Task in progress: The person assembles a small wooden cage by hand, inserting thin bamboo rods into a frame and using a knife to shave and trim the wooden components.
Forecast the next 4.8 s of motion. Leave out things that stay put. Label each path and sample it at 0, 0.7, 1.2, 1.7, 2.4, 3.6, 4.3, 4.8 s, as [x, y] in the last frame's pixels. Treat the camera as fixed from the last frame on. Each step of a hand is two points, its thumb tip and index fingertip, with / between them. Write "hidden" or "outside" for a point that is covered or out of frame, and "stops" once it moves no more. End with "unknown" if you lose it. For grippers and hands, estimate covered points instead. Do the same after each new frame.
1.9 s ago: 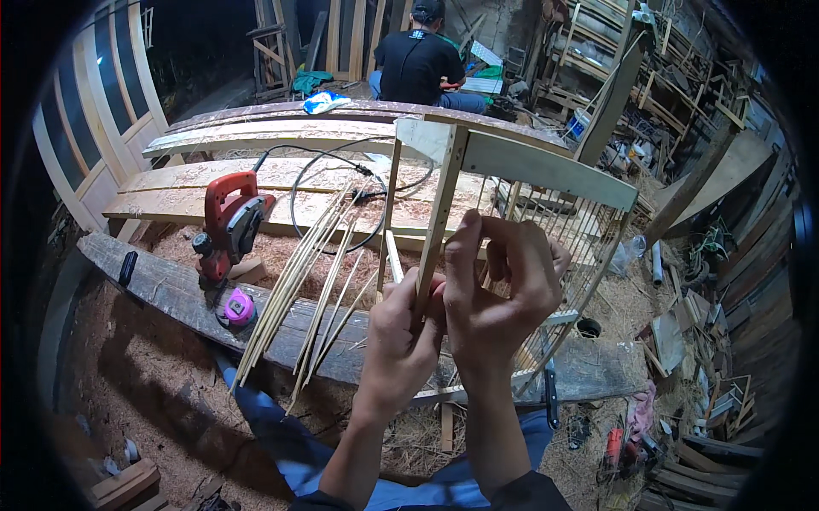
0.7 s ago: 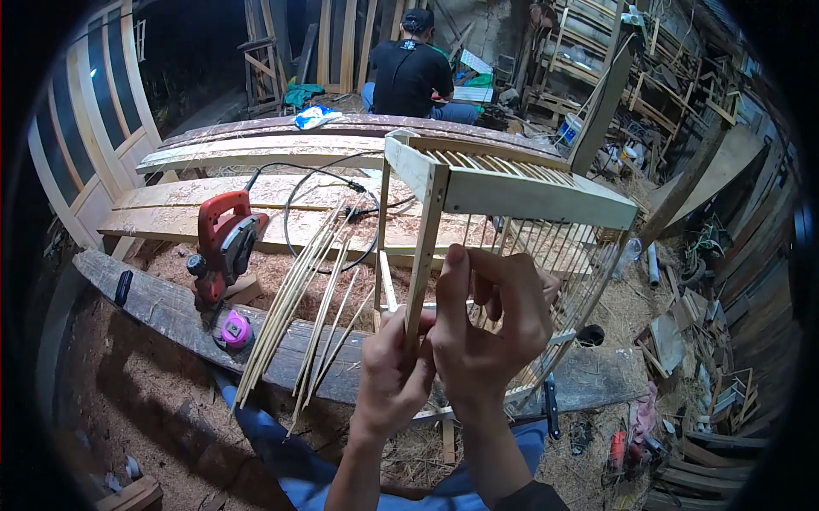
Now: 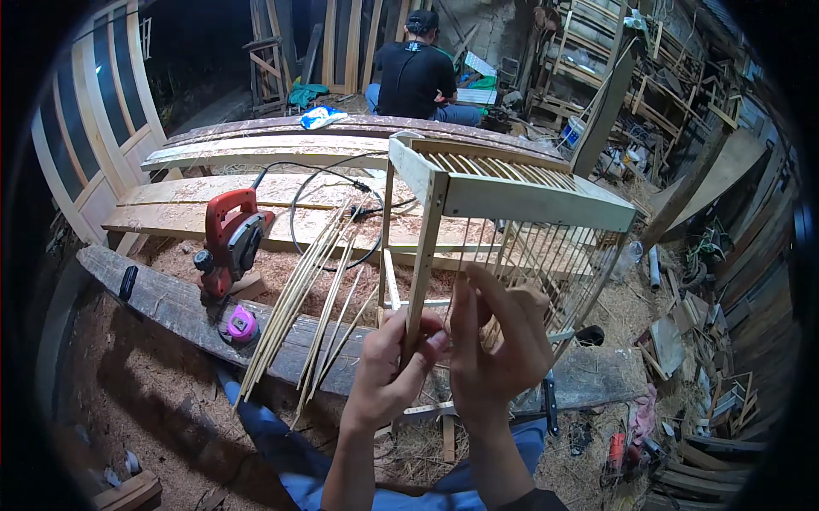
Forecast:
small wooden cage frame: [494, 271] [501, 281] [496, 287] stops
thin bamboo rod: [459, 271] [433, 313] [430, 316] stops
left hand: [433, 341]/[440, 325] [433, 328]/[436, 321] [427, 334]/[429, 328] [426, 332]/[425, 320] [423, 332]/[423, 327] [430, 334]/[429, 327] [428, 341]/[425, 327] [423, 347]/[420, 330]
right hand: [463, 288]/[469, 274] [422, 375]/[426, 366] [425, 381]/[430, 379] [434, 380]/[432, 386] [435, 376]/[445, 369] [433, 392]/[439, 379] [424, 387]/[427, 379] [412, 386]/[420, 371]

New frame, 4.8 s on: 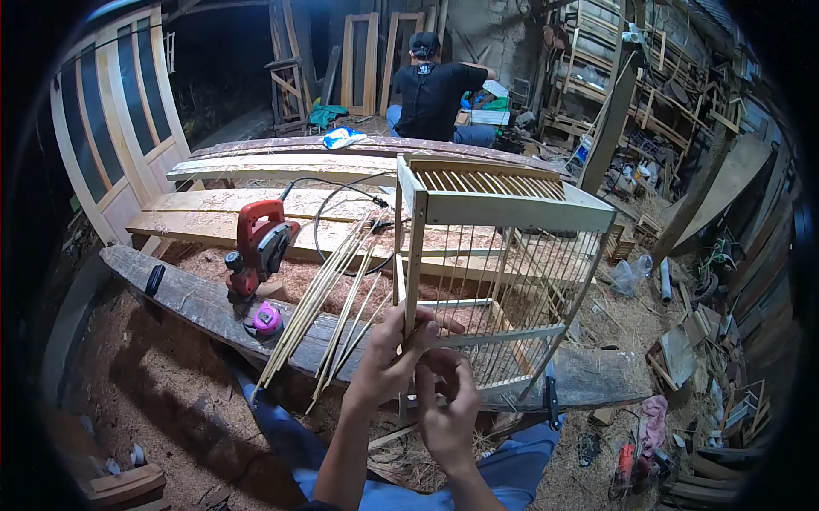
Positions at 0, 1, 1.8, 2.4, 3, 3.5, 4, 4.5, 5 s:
left hand: [430, 332]/[427, 319] [426, 326]/[424, 309] [427, 332]/[435, 310] [433, 332]/[441, 320] [428, 331]/[429, 329] [429, 329]/[428, 325] [428, 339]/[422, 337] [427, 342]/[430, 336] [433, 328]/[432, 333]
right hand: [419, 368]/[426, 355] [440, 377]/[460, 362] [466, 327]/[471, 290] [466, 333]/[475, 304] [474, 361]/[486, 355] [457, 376]/[472, 381] [465, 361]/[478, 352] [457, 331]/[470, 306] [464, 367]/[471, 347]

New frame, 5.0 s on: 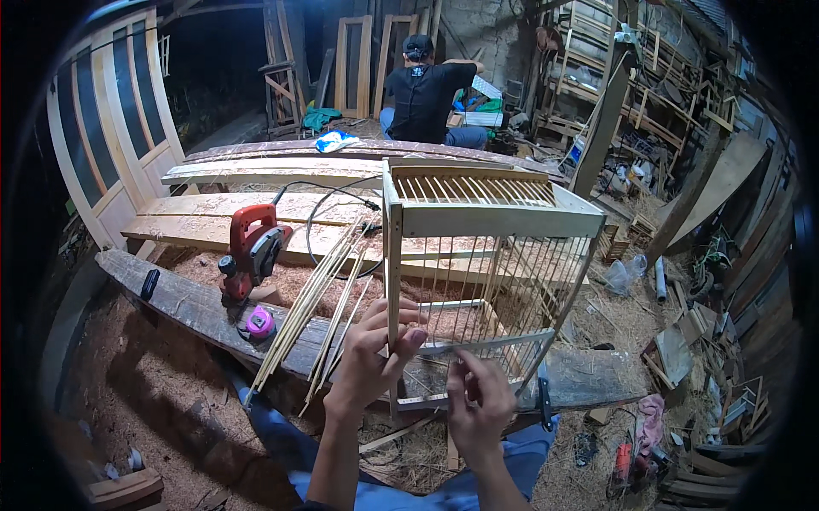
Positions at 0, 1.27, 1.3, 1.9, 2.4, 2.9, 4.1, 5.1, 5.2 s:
small wooden cage frame: [480, 284] [482, 282] [481, 283] [469, 278] [468, 277] [477, 273] [459, 258] stops
left hand: [422, 331]/[422, 336] [414, 342]/[412, 336] [413, 342]/[412, 337] [400, 342]/[400, 339] [402, 333]/[401, 332] [407, 324]/[409, 320] [386, 324]/[378, 282] [450, 353]/[448, 316] [451, 352]/[447, 318]
right hand: [455, 371]/[460, 350] [422, 369]/[430, 358] [423, 370]/[429, 359] [458, 366]/[469, 362] [453, 371]/[471, 345] [495, 345]/[523, 311] [471, 336]/[478, 303] [462, 361]/[477, 319] [462, 359]/[477, 318]

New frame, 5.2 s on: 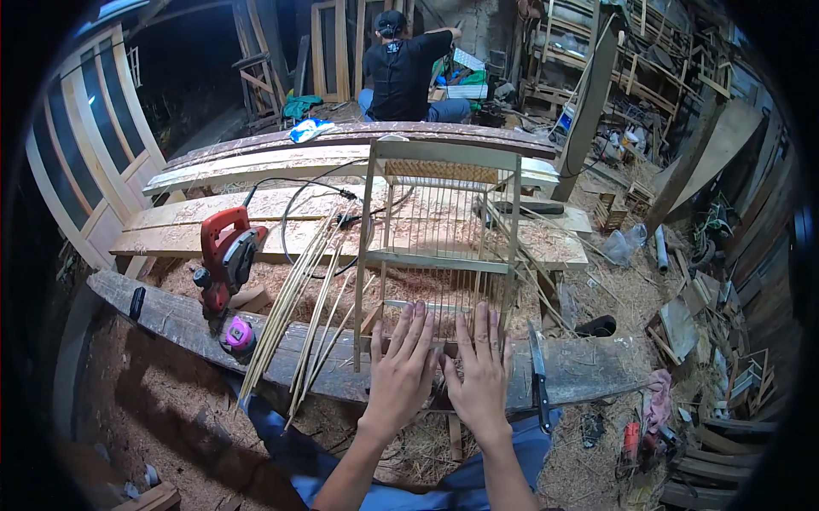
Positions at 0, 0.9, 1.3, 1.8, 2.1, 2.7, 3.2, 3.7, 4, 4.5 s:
black-handled knife: [539, 377] [530, 362] [557, 378] [485, 367] [386, 383] [340, 378] [330, 379] [305, 355] [300, 356] [295, 358]
left hand: [435, 354]/[428, 316] [499, 404]/[504, 394] [515, 403]/[523, 389] [400, 397]/[401, 381] [311, 385]/[306, 372] [304, 387]/[295, 376] [293, 387]/[281, 375] [269, 381]/[260, 367] stops
right hand: [448, 360]/[462, 315] [527, 393]/[539, 368] [544, 399]/[562, 375] [466, 398]/[485, 376] [382, 401]/[395, 374] [343, 399]/[349, 374] [337, 403]/[343, 378] [313, 379]/[318, 355] [309, 379]/[314, 355] [303, 380]/[308, 355]

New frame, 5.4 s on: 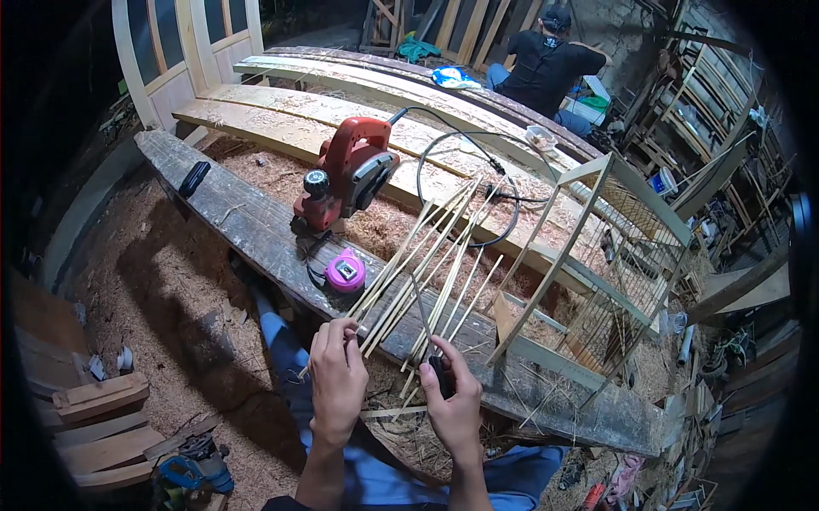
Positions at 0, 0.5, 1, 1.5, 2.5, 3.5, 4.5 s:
black-handled knife: [430, 339] [449, 347] [527, 380] [626, 386] [629, 400] [638, 418] [629, 423]
thin bamboo rod: [416, 262] [435, 249] [523, 320] [641, 390] [601, 422] [583, 428] [579, 426]
left hand: [350, 340]/[351, 326] [373, 346]/[376, 331] [452, 406]/[458, 413] [541, 449]/[535, 453] [513, 442]/[509, 438] [528, 431]/[521, 429] [555, 424]/[558, 420]
right hand: [426, 366]/[437, 340] [438, 369]/[452, 341] [515, 393]/[530, 364] [589, 420]/[581, 421] [602, 424]/[592, 420] [622, 426]/[613, 425] [617, 426]/[607, 428]

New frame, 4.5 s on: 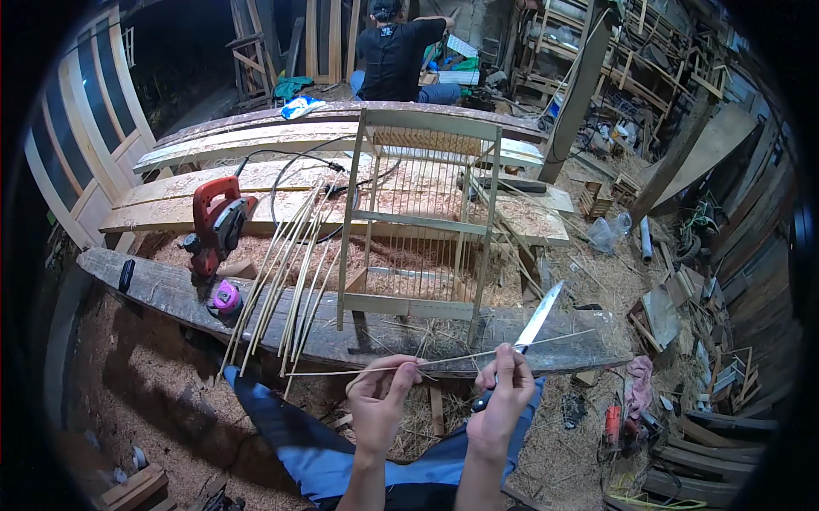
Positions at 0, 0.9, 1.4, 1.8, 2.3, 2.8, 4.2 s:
black-handled knife: [525, 340] [496, 307] [389, 371] [386, 385] [392, 387] [430, 366] [403, 374]
thin bamboo rod: [448, 359] [403, 331] [415, 306] [439, 339] [440, 342] [407, 319] [410, 324]
left hand: [405, 362]/[412, 358] [341, 352]/[355, 349] [389, 364]/[391, 350] [401, 380]/[400, 369] [403, 387]/[409, 374] [385, 373]/[389, 358] [380, 378]/[385, 355]
right hand: [508, 347]/[498, 354] [476, 350]/[481, 338] [407, 378]/[412, 360] [403, 391]/[430, 362] [406, 392]/[443, 356] [443, 372]/[480, 341] [415, 384]/[452, 350]

